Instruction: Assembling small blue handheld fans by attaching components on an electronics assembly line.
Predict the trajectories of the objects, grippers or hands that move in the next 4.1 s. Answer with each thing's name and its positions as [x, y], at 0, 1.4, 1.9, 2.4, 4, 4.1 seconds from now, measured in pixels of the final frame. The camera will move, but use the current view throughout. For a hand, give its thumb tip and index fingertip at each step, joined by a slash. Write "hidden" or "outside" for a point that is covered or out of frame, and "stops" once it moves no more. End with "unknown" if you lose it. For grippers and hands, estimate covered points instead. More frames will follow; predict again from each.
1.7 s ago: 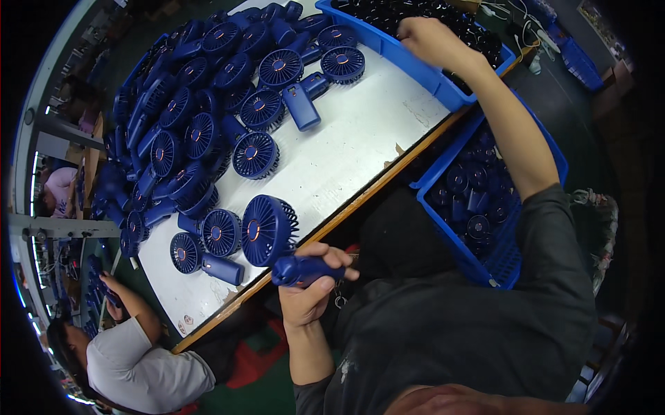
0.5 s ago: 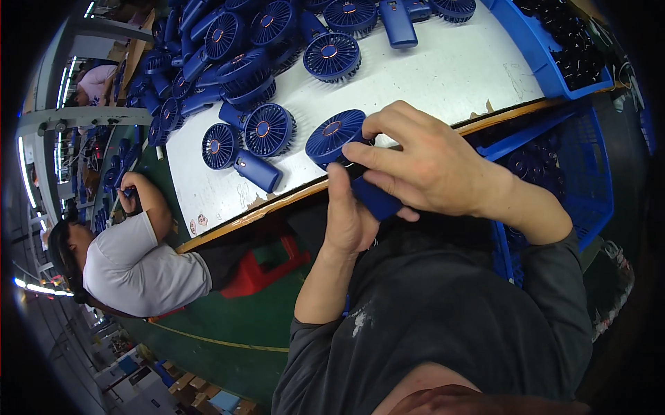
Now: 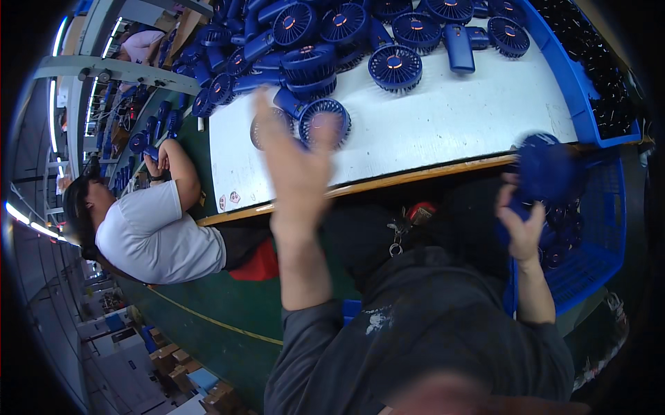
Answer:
blue handheld fan: [260, 131] [405, 174] [383, 163] [392, 161] [541, 178] [549, 180]
left hand: [348, 132]/[275, 96] [437, 236]/[445, 214] [426, 210]/[422, 193] [436, 202]/[434, 186] [341, 140]/[345, 92] [298, 129]/[315, 90]
right hand: [504, 210]/[507, 185] [578, 64]/[572, 49] [575, 57]/[575, 55] [573, 61]/[574, 58] [510, 203]/[516, 175] [522, 199]/[532, 174]

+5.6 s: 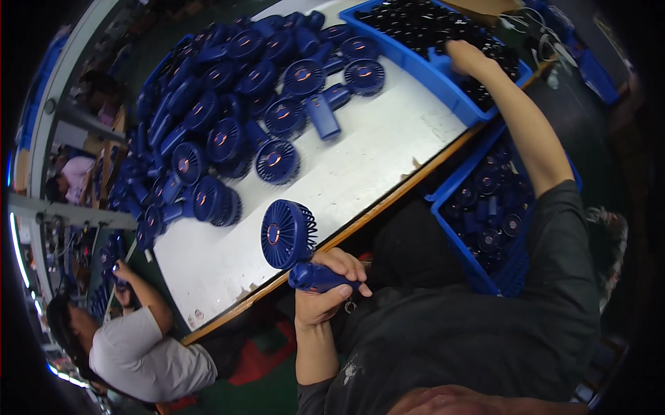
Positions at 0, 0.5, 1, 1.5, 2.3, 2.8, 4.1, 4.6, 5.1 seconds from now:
blue handheld fan: [297, 250] [280, 240] [269, 271] [290, 255] [466, 169] [487, 184] hidden hidden hidden
blue handheld fan: [184, 169] [184, 169] [184, 169] [184, 169] [184, 169] [168, 170] [286, 220] [293, 245] [372, 205]
small black plastic clip: hidden [400, 89] [332, 231] [299, 249] hidden hidden hidden hidden hidden
small black plastic clip: hidden hidden hidden hidden hidden hidden [354, 194] [300, 245] hidden
left hand: [350, 290]/[344, 271] [347, 243]/[340, 227] [344, 248]/[324, 238] [344, 268]/[346, 249] [192, 197]/[163, 178] [171, 189]/[159, 171] [344, 226]/[331, 202] [324, 257]/[343, 240] [381, 247]/[315, 188]
right hand: [457, 60]/[452, 53] [413, 92]/[395, 70] [340, 239]/[336, 218] [325, 252]/[304, 240] [449, 204]/[448, 179] [485, 202]/[489, 189] [374, 194]/[366, 194] [325, 244]/[302, 231] [363, 259]/[352, 220]

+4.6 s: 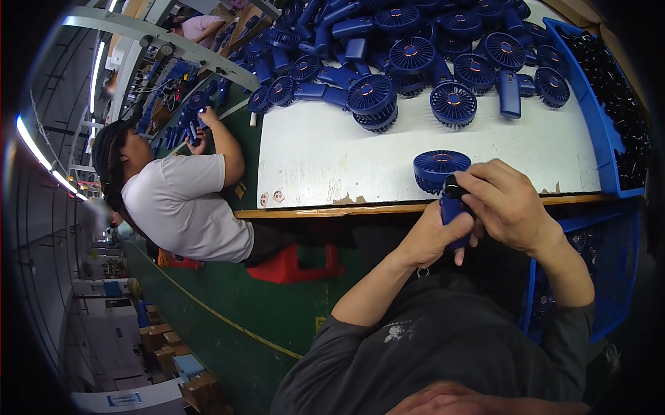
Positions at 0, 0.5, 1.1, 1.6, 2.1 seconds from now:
blue handheld fan: [445, 185] [522, 195] [575, 255] hidden hidden
blue handheld fan: [364, 90] [364, 90] [365, 77] [447, 206] [461, 208]
left hand: [466, 213]/[480, 209] [512, 235]/[491, 148] [378, 104]/[362, 62] [383, 197]/[438, 151] [418, 165]/[474, 172]
right hand: [471, 202]/[466, 177] [483, 236]/[496, 197] [562, 269]/[577, 261] [474, 248]/[485, 209] [476, 261]/[482, 239]

